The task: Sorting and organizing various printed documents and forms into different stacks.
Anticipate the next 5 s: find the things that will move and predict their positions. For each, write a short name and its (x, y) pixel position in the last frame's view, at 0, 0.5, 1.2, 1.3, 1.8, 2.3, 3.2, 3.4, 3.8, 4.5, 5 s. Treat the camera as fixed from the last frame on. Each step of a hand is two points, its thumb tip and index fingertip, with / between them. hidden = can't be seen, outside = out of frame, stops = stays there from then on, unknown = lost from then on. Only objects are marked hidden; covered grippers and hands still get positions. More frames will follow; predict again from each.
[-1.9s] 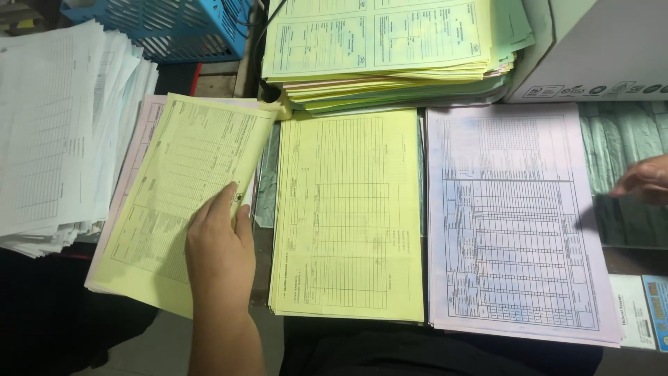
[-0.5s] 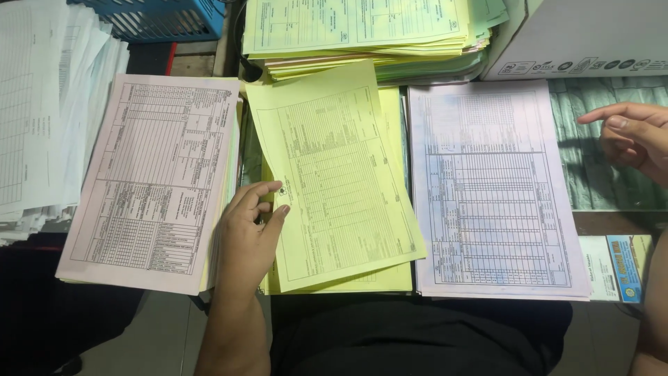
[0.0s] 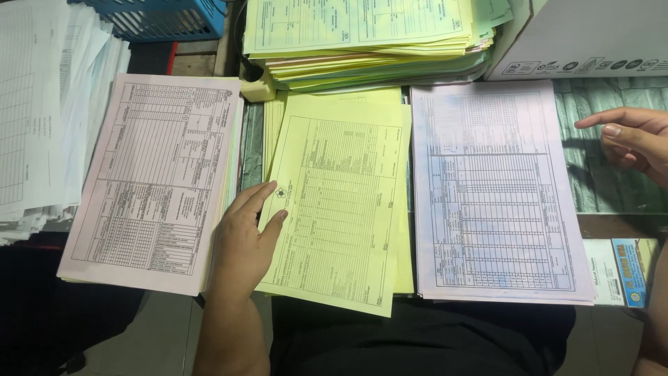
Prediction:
yellow form with round emblem: (336, 204) (339, 190) stops
pale pink form with tables: (157, 183) (157, 183) (157, 183) (157, 183) (157, 183) (166, 178) (375, 200) (387, 196) (377, 209) (358, 174) (475, 204)
left hand: (282, 211)/(275, 183) (301, 216)/(270, 182) (297, 216)/(264, 183) (302, 220)/(271, 186) (239, 193)/(217, 176) (222, 200)/(218, 186) (370, 256)/(371, 267) (348, 245)/(354, 241) (337, 271)/(344, 263) (313, 256)/(306, 258) (310, 225)/(307, 214)
right hand: (604, 129)/(580, 125) (597, 129)/(576, 127) (592, 132)/(574, 129) (592, 132)/(574, 129) (592, 130)/(578, 125) (593, 129)/(577, 122) (545, 107)/(473, 125) (505, 152)/(465, 135) (530, 135)/(483, 158) (517, 126)/(434, 169) (559, 185)/(532, 175)

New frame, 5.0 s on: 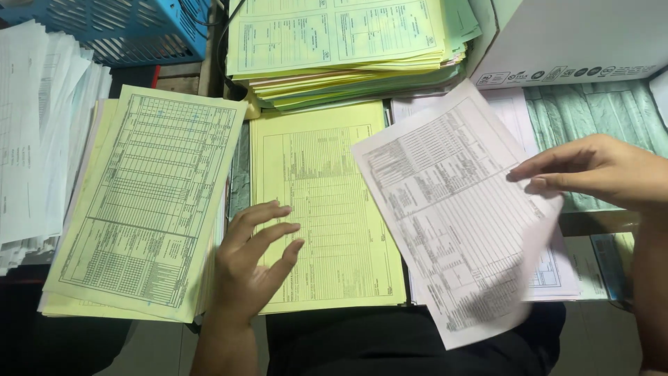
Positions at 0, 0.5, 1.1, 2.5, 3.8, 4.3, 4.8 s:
pale pink form with tables: (459, 209) (479, 197) stops
pale yellow form with dense grid: (149, 202) (149, 202) (149, 202) (311, 197) (406, 194) (394, 200) (319, 215)
pink checklist form: hidden hidden hidden hidden (494, 253) (484, 253) (508, 178)
left hand: (300, 240)/(296, 229) (291, 224)/(286, 206) (242, 216)/(229, 203) (258, 229)/(259, 228) (293, 219)/(289, 202) (315, 222)/(311, 222) (252, 210)/(240, 184)
right hand: (536, 186)/(510, 178) (536, 195)/(514, 167) (533, 177)/(527, 147) (541, 173)/(532, 146) (486, 180)/(485, 168) (475, 189)/(482, 180) (565, 139)/(584, 125)

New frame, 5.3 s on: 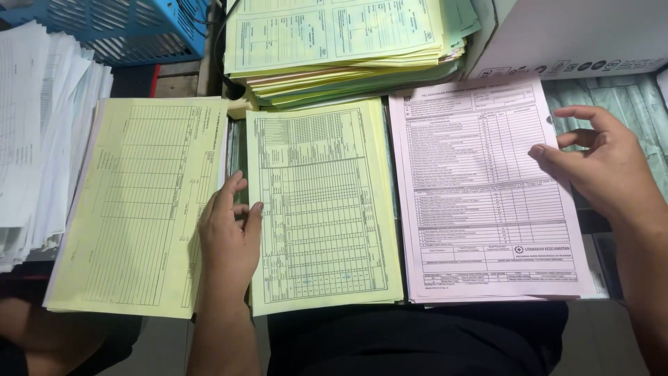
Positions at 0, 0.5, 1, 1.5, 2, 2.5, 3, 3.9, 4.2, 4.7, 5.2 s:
pale yellow form with dense grid: (319, 207) (327, 204) (321, 201) (317, 203) (328, 193) (328, 193) (328, 193) (328, 193) (328, 193) hidden hidden
yellow form with ruled table: (142, 205) (142, 205) (142, 205) (142, 205) (145, 203) (225, 179) (302, 172) (307, 194) (318, 209) (325, 204) (324, 201)
left hand: (257, 206)/(239, 174) (287, 221)/(271, 192) (290, 233)/(280, 194) (293, 234)/(282, 193) (219, 214)/(198, 198) (263, 253)/(298, 217) (248, 224)/(263, 214) (260, 232)/(262, 212) (271, 240)/(251, 191) (272, 238)/(244, 189) (314, 280)/(306, 223)
right hand: (535, 149)/(552, 117) (520, 161)/(526, 142) (543, 144)/(547, 130) (562, 140)/(563, 107) (549, 122)/(565, 75) (565, 115)/(572, 77) (565, 114)/(561, 92) (562, 119)/(559, 96) (558, 124)/(555, 98) stops

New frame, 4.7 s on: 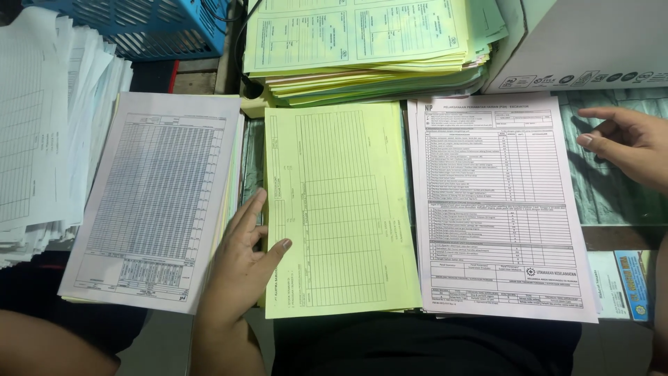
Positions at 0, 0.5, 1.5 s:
left hand: (286, 241)/(260, 190) (326, 285)/(321, 227) (345, 289)/(318, 207)

